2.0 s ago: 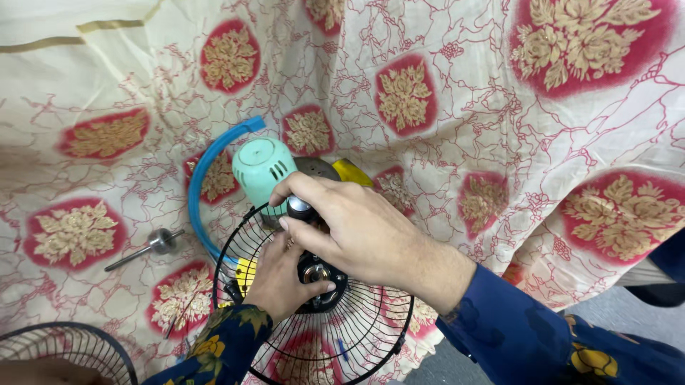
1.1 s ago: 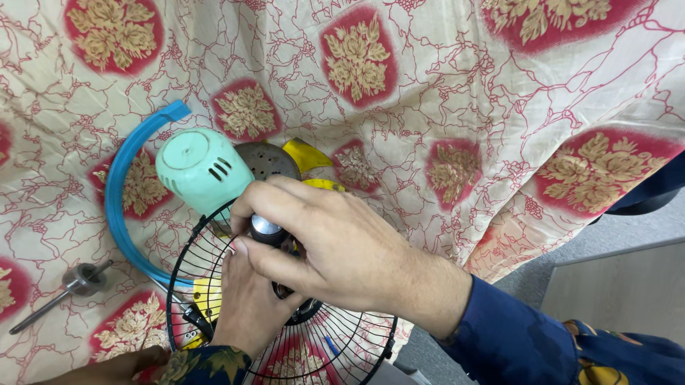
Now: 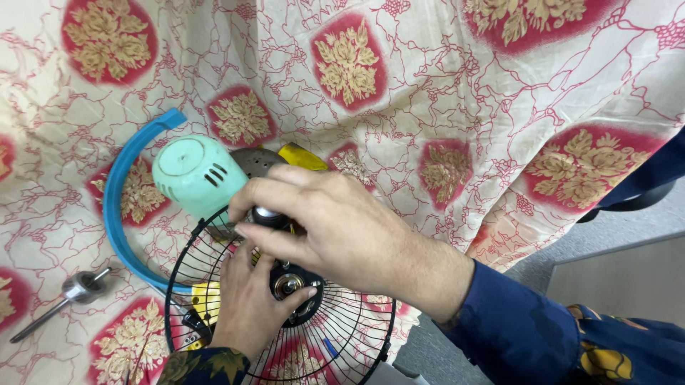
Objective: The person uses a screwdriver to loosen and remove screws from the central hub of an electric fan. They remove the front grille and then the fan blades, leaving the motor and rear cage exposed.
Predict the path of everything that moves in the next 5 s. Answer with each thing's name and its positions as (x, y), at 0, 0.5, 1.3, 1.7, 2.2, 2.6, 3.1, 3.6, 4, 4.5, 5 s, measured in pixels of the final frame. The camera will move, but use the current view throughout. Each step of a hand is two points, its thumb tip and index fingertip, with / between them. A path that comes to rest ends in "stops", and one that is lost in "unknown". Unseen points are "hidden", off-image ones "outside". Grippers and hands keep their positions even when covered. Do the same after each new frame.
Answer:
black and red screwdriver: (270, 217) (258, 216) (201, 264) (192, 268) (190, 289) (186, 273) (201, 277) (187, 318) (191, 304) (180, 308) (175, 321)
black wire fan cage with motor: (287, 291) (283, 299) (279, 326) (278, 327) (280, 330) (283, 331) (286, 341) (287, 341) (289, 344) (286, 350) (286, 350)
left hand: (312, 291)/(276, 237) (305, 286)/(261, 247) (292, 281)/(234, 264) (291, 284)/(233, 270) (290, 283)/(230, 274) (300, 283)/(240, 271) (287, 296)/(251, 268) (247, 285)/(241, 276) (261, 277)/(249, 277) (229, 293)/(212, 270) outside/(164, 384)
right hand: (243, 236)/(241, 213) (248, 236)/(232, 208) (171, 269)/(143, 238) (144, 284)/(143, 243) (148, 307)/(143, 260) (122, 274)/(157, 229) (133, 265)/(108, 254) (143, 319)/(84, 312) (147, 328)/(135, 284) (177, 346)/(125, 296) (167, 361)/(116, 315)

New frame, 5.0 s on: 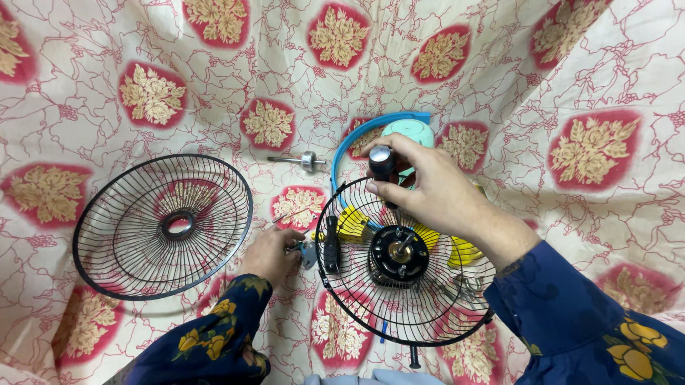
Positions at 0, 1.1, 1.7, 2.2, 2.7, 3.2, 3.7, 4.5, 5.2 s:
black and red screwdriver: (384, 178) (388, 177) (390, 176) (395, 178) (412, 173) (430, 175) (419, 177) (430, 177) (435, 176)
small yellow plastic piece: (319, 236) (319, 236) (304, 224) (295, 215) stops
left hand: (297, 253)/(301, 239) (291, 235)/(288, 243) (306, 233)/(311, 227) (297, 214)/(286, 197) (412, 245)/(402, 216) (385, 236)/(397, 220) (408, 233)/(401, 227) (415, 239)/(408, 233) (413, 236)/(408, 230)
right hand: (368, 190)/(369, 154) (372, 190)/(375, 155) (374, 189)/(378, 156) (380, 190)/(387, 159) (390, 178)/(413, 135) (419, 171)/(428, 128) (413, 164)/(406, 126) (413, 153)/(423, 138) (424, 144)/(437, 140)

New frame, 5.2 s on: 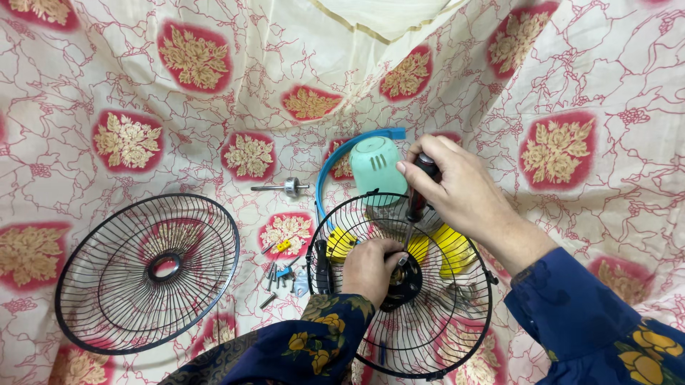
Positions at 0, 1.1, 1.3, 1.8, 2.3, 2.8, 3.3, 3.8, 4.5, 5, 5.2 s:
black and red screwdriver: (418, 197) (406, 205) (400, 208) (433, 199) (444, 226) (414, 237) (423, 246) (416, 258) (418, 249) (420, 251) (446, 236)
left hand: (404, 254)/(399, 248) (402, 262)/(400, 253) (402, 261)/(398, 255) (389, 260)/(397, 235) (390, 269)/(394, 249) (401, 263)/(398, 256) (398, 259)/(400, 253) (407, 261)/(398, 252) (403, 260)/(398, 251) (400, 262)/(397, 255) (390, 264)/(390, 236)
right hand: (404, 167)/(417, 161) (395, 173)/(387, 160) (385, 184)/(381, 169) (421, 174)/(442, 167) (460, 243)/(454, 215) (400, 245)/(400, 241) (406, 255)/(408, 249) (414, 268)/(416, 254) (407, 257)/(417, 249) (407, 260)/(409, 251) (424, 241)/(422, 236)

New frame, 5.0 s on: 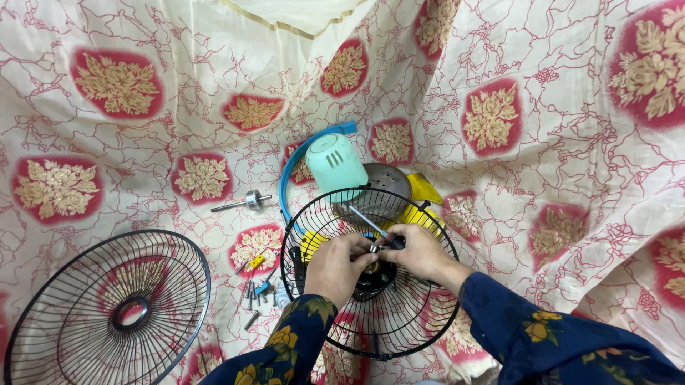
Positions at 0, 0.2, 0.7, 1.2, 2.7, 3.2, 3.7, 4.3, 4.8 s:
black and red screwdriver: (392, 240) (412, 220) (388, 241) (382, 243) (455, 213) (443, 228) (439, 253) (433, 298) (463, 275)
black wire fan cage with motor: (370, 272) (369, 268) (367, 277) (365, 278) (362, 254) (351, 225) (358, 219) (384, 201) (400, 225)
left hand: (374, 256)/(371, 250) (366, 261)/(359, 233) (389, 319)/(340, 244) (383, 322)/(337, 249) (261, 242)/(296, 248) (268, 218)/(275, 230) (365, 282)/(307, 211) (368, 258)/(311, 183) (396, 249)/(361, 176)
right hand: (382, 252)/(382, 242) (394, 229)/(391, 225) (373, 265)/(374, 248) (360, 272)/(373, 250) (437, 196)/(429, 206) (422, 211)/(416, 221) (416, 236)/(408, 245) (407, 269)/(405, 281) (440, 241)/(431, 244)

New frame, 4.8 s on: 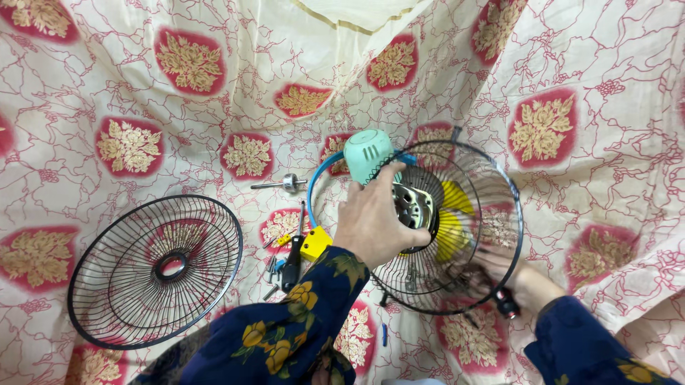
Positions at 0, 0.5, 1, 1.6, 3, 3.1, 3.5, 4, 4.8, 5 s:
black and red screwdriver: (490, 287) (524, 242) (514, 237) (465, 163) (525, 298) (525, 282) (503, 233) (490, 205) stops
black wire fan cage with motor: (430, 222) (442, 231) (434, 231) (407, 205) (402, 252) (403, 259) (402, 262) stops
left hand: (421, 239)/(397, 166) (441, 228)/(386, 159) (419, 241)/(376, 199) (354, 211)/(352, 208) (431, 271)/(429, 209) (418, 282)/(419, 218) (413, 286)/(414, 220) (415, 275)/(412, 219) stops
right hand: (470, 249)/(461, 251) (516, 216)/(501, 214) (508, 216)/(493, 209) (436, 164)/(427, 142) (506, 276)/(503, 281) (510, 275)/(511, 258) (503, 247)/(503, 226) (494, 194)/(510, 187) (491, 199)/(506, 192) (491, 199)/(505, 191)

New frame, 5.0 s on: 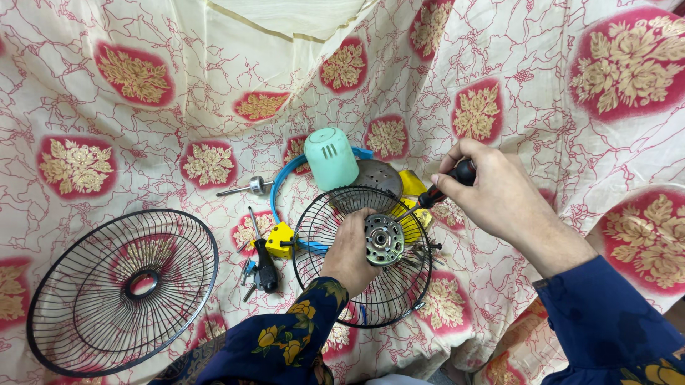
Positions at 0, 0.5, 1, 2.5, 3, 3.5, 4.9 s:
black and red screwdriver: (436, 192) (439, 187) (443, 186) (441, 185) (437, 179) (434, 183) (422, 179)
black wire fan cage with motor: (365, 253) (371, 254) (376, 256) stops
left hand: (380, 266)/(371, 212) (385, 271)/(373, 212) (383, 277)/(372, 213) (389, 272)/(374, 214) (409, 271)/(364, 210) (401, 259)/(368, 213) (404, 259)/(365, 212)
right hand: (438, 182)/(449, 174) (441, 175)/(450, 167) (442, 176)/(449, 166) (449, 196)/(442, 183) (427, 184)/(435, 161) (429, 198)/(425, 183) (422, 196)/(402, 168)

